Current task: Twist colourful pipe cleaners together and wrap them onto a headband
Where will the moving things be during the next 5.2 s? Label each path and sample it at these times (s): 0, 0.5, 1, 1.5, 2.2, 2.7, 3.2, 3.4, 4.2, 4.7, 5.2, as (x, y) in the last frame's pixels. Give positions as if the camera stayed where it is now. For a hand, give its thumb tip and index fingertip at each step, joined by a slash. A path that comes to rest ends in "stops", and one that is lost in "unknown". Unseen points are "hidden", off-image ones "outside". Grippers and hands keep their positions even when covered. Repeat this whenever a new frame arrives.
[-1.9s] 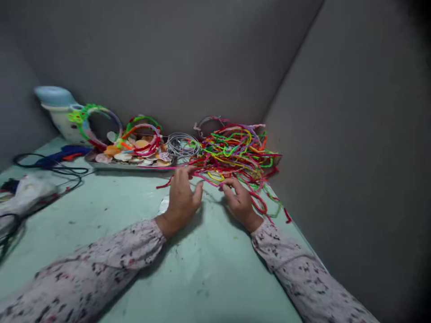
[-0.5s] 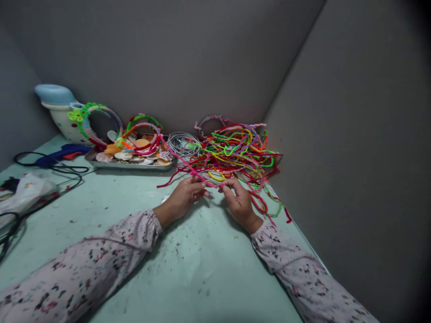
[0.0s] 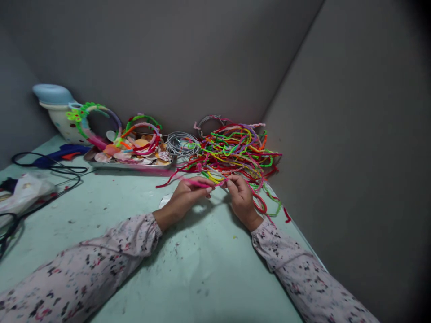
long pink pipe cleaner: (176, 176) (152, 237) (151, 200) (148, 233) (165, 243) (164, 244) (199, 205) (155, 252) (154, 252) (154, 252) (143, 265)
left hand: (213, 190)/(214, 187) (209, 197)/(219, 191) (210, 187)/(212, 183) (212, 191)/(214, 190) (202, 179)/(195, 168) (206, 183)/(204, 177) (213, 187)/(213, 188) (215, 189)/(215, 188) (214, 189)/(213, 192) (213, 187)/(212, 194) (212, 186)/(211, 192)
right hand: (229, 181)/(226, 182) (223, 187)/(220, 188) (221, 190)/(217, 191) (219, 193)/(215, 190) (222, 189)/(219, 188) (223, 188)/(220, 189) (220, 188)/(217, 187) (219, 189)/(216, 188) (218, 192)/(215, 190) (217, 194)/(214, 193) (216, 194)/(214, 193)

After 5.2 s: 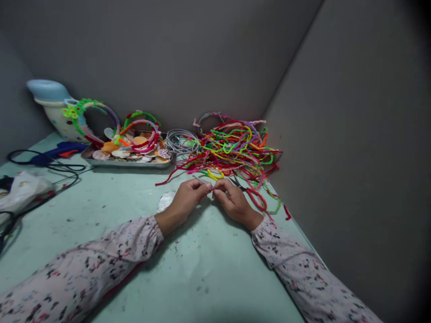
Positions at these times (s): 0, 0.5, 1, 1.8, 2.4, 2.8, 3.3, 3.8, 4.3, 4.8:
long pink pipe cleaner: (143, 263) (140, 266) (151, 254) (160, 247) (158, 241) (157, 242) (156, 239) (155, 239) (163, 237) (163, 239)
left hand: (212, 184)/(211, 190) (214, 186)/(211, 193) (214, 188)/(209, 196) (215, 189)/(212, 199) (214, 189)/(206, 199) (213, 191)/(204, 200) (212, 191)/(202, 201) (213, 191)/(203, 200) (211, 189)/(210, 195) (212, 190)/(212, 184)

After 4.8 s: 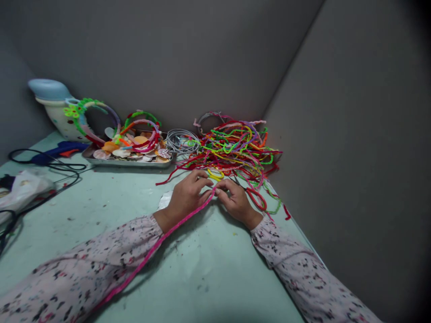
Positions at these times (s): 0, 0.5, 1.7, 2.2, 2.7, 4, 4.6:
long pink pipe cleaner: (163, 238) (164, 241) (160, 229) (156, 219) (154, 213) (177, 166) (177, 167)
left hand: (212, 190)/(213, 184) (212, 191)/(212, 188) (216, 192)/(211, 193) (214, 191)/(210, 194) (216, 192)/(211, 196) (212, 190)/(209, 196) (211, 191)/(208, 195)

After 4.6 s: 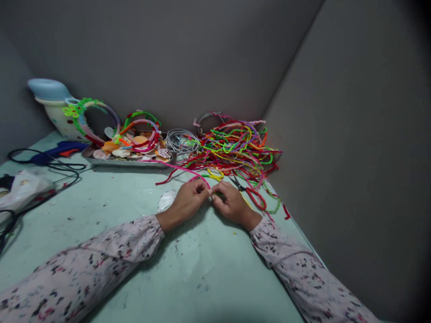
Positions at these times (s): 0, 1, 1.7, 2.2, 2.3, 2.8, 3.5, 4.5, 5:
left hand: (211, 190)/(207, 195) (209, 191)/(209, 195) (208, 192)/(208, 197) (208, 192)/(208, 196) (208, 191)/(208, 197) (209, 192)/(208, 197) (208, 191)/(207, 196) (209, 191)/(211, 186) (209, 190)/(214, 186)

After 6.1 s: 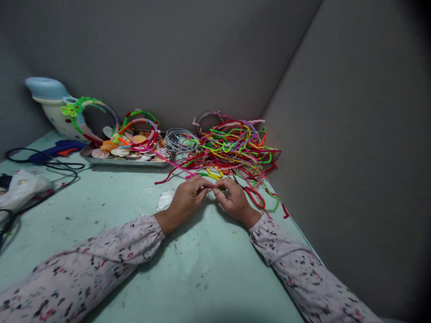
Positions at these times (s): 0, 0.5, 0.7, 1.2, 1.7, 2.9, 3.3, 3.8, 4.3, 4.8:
left hand: (209, 189)/(215, 187) (210, 189)/(213, 186) (208, 189)/(213, 188) (209, 189)/(212, 189) (209, 188)/(212, 189) (210, 188)/(211, 190) (210, 188)/(210, 193) (208, 189)/(208, 193) (210, 188)/(210, 193) (206, 185)/(207, 174)

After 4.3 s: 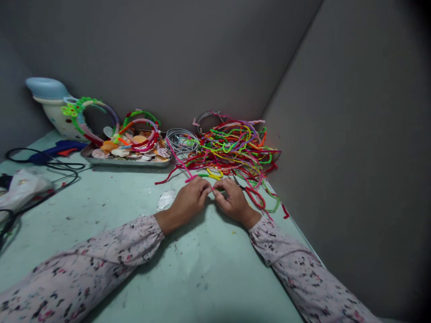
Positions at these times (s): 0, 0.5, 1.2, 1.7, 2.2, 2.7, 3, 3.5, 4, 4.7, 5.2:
long pink pipe cleaner: (180, 162) (182, 161) (189, 161) (203, 138) (183, 163) (157, 231) (159, 244) (169, 239) (164, 245) stops
left hand: (210, 189)/(210, 193) (206, 185)/(207, 174) (205, 190)/(211, 176) (206, 189)/(217, 181) (203, 189)/(210, 180) (208, 184)/(211, 182) (211, 187)/(214, 185) (206, 182)/(207, 183) (216, 189)/(214, 190) (215, 187)/(214, 194) (214, 186)/(210, 195)
right hand: (215, 192)/(214, 190) (218, 188)/(216, 186) (223, 183)/(221, 182) (228, 179)/(227, 178) (227, 182)/(225, 182) (222, 187)/(220, 187) (219, 190)/(216, 189) (222, 185)/(221, 184) (218, 190)/(216, 187) (216, 192)/(214, 190) (216, 192)/(214, 191)

